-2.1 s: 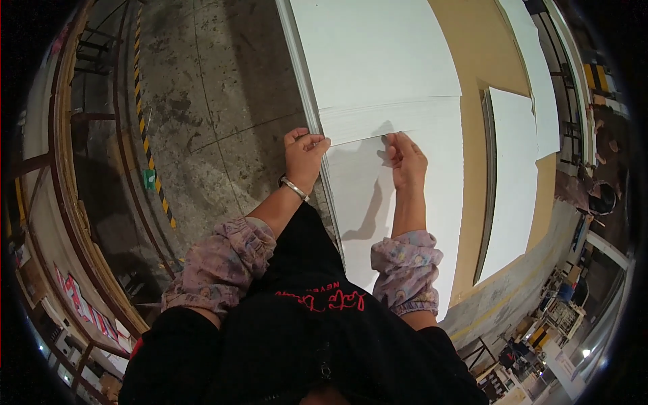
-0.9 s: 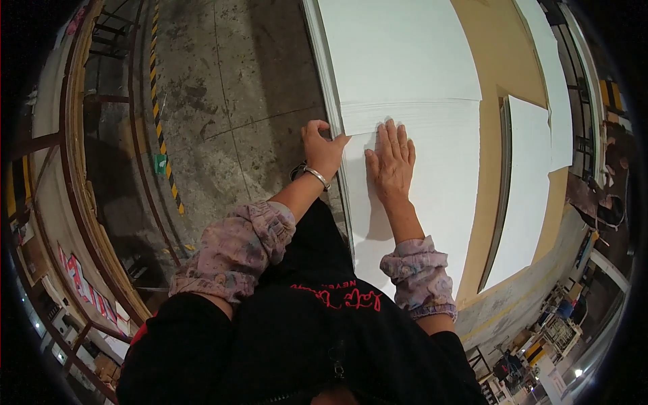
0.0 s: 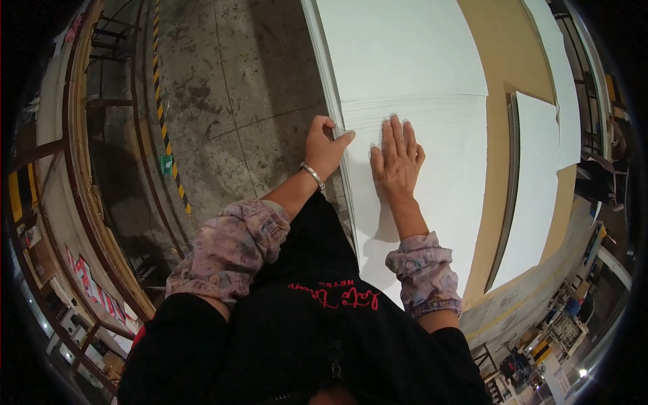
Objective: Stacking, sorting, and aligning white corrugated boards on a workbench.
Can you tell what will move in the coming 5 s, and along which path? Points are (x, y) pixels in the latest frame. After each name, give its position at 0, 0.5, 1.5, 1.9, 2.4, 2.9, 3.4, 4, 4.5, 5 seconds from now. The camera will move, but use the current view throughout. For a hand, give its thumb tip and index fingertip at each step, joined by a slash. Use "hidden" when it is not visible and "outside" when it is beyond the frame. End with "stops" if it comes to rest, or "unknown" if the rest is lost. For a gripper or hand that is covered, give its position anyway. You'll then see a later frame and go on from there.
left hand: (352, 135)/(333, 127) (352, 136)/(331, 129) (351, 133)/(331, 131) (350, 133)/(333, 131) (350, 132)/(334, 132) (347, 121)/(330, 116) (343, 120)/(341, 107) (344, 123)/(338, 106) (353, 136)/(338, 105) (351, 141)/(338, 106)

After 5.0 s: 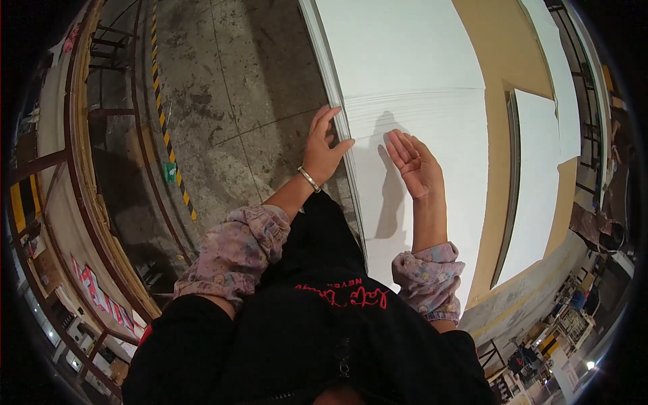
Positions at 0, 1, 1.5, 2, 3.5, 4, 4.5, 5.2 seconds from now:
left hand: (353, 144)/(339, 110) (360, 141)/(360, 131) (364, 139)/(365, 129) (363, 138)/(365, 128) (362, 129)/(347, 118) (357, 137)/(352, 121) (361, 145)/(348, 118) (355, 143)/(346, 119)
right hand: (413, 139)/(402, 135) (398, 136)/(392, 136) (397, 133)/(391, 133) (398, 134)/(391, 133) (392, 136)/(377, 140) (398, 139)/(384, 137) (390, 140)/(381, 138) (395, 141)/(384, 138)

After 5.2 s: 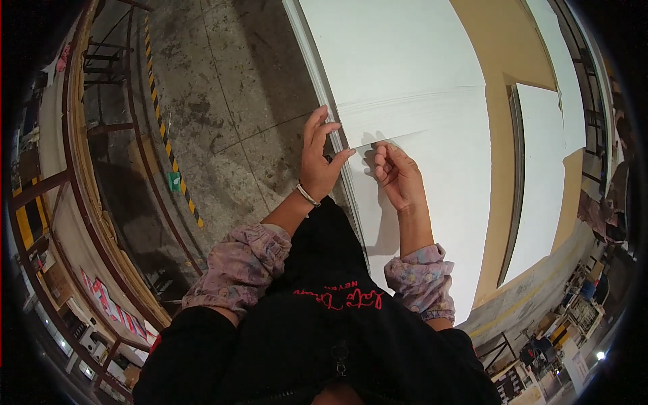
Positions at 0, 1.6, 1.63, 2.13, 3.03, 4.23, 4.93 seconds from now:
fanned bunch of white corrugated boards: (391, 51) (379, 24) (381, 26) (379, 35) (372, 24) (378, 26) (367, 13)
left hand: (352, 152)/(340, 128) (340, 144)/(334, 124) (340, 144)/(334, 124) (343, 144)/(335, 125) (347, 135)/(333, 126) (342, 139)/(331, 131) (340, 134)/(331, 133)
right hand: (393, 147)/(382, 144) (412, 120)/(415, 130) (412, 120)/(414, 130) (408, 120)/(411, 129) (403, 132)/(409, 128) (374, 132)/(368, 126) (369, 113)/(371, 121)

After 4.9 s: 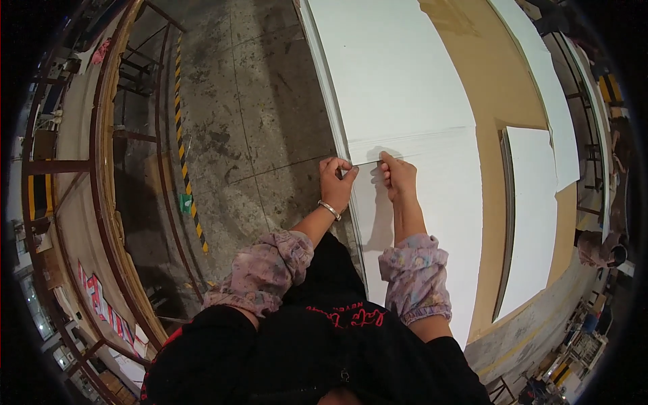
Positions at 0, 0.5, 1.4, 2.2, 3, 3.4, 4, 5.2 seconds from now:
fanned bunch of white corrugated boards: (387, 69) (391, 76) (398, 83) (394, 81) (392, 69) stops
left hand: (357, 171)/(349, 170) (356, 170)/(348, 168) (355, 169)/(346, 164) (359, 167)/(351, 173) (358, 172)/(335, 163) (360, 174)/(335, 147) (359, 175)/(335, 148) (362, 168)/(332, 140)
right hand: (382, 154)/(384, 161) (382, 155)/(382, 162) (396, 170)/(388, 168) (444, 151)/(445, 155) (389, 177)/(398, 154) (357, 126)/(371, 98) (382, 146)/(394, 119) (391, 139)/(402, 115)

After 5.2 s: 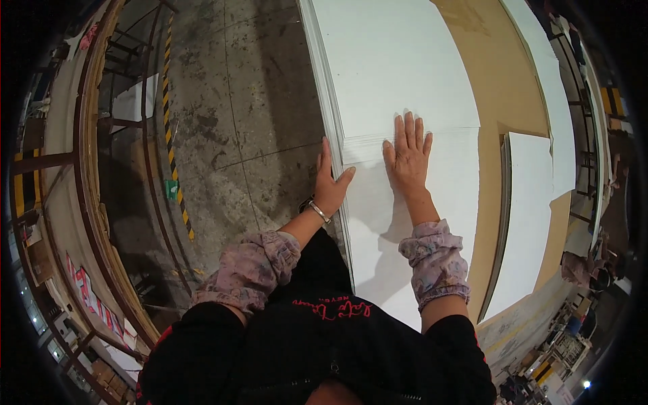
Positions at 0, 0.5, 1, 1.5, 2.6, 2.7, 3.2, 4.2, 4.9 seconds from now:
fanned bunch of white corrugated boards: (393, 67) (393, 67) (393, 67) (393, 67) (393, 67) (393, 67) (393, 67) (381, 30) (389, 60)
right hand: (387, 142)/(401, 117) (382, 162)/(390, 137) (382, 167)/(387, 143) (383, 167)/(386, 145) (383, 171)/(383, 151) (384, 172)/(383, 154) (385, 172)/(383, 154) (438, 110)/(457, 101) (450, 107)/(474, 110)

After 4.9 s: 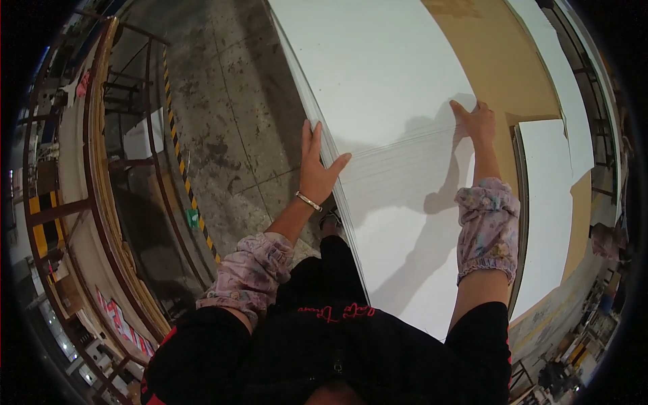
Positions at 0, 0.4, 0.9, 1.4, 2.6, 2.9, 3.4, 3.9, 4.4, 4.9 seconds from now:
fanned bunch of white corrugated boards: (377, 69) (375, 75) (381, 78) (378, 79) (375, 71) (371, 75) (375, 80) (376, 84) (375, 76) (381, 70)
left hand: (347, 157)/(319, 124) (345, 167)/(320, 129) (342, 185)/(325, 135) (339, 180)/(326, 171) (346, 115)/(340, 113) (348, 117)/(344, 114) (346, 126)/(333, 127) (350, 129)/(333, 130) (344, 128)/(338, 129) (337, 128)/(332, 127)
right hand: (452, 106)/(479, 103) (454, 106)/(475, 101) (455, 107)/(476, 103) (455, 106)/(477, 102) (469, 112)/(486, 112) (438, 157)/(426, 165) (417, 148)/(419, 156) (422, 151)/(423, 158) (422, 159)/(429, 156) (468, 148)/(481, 143)

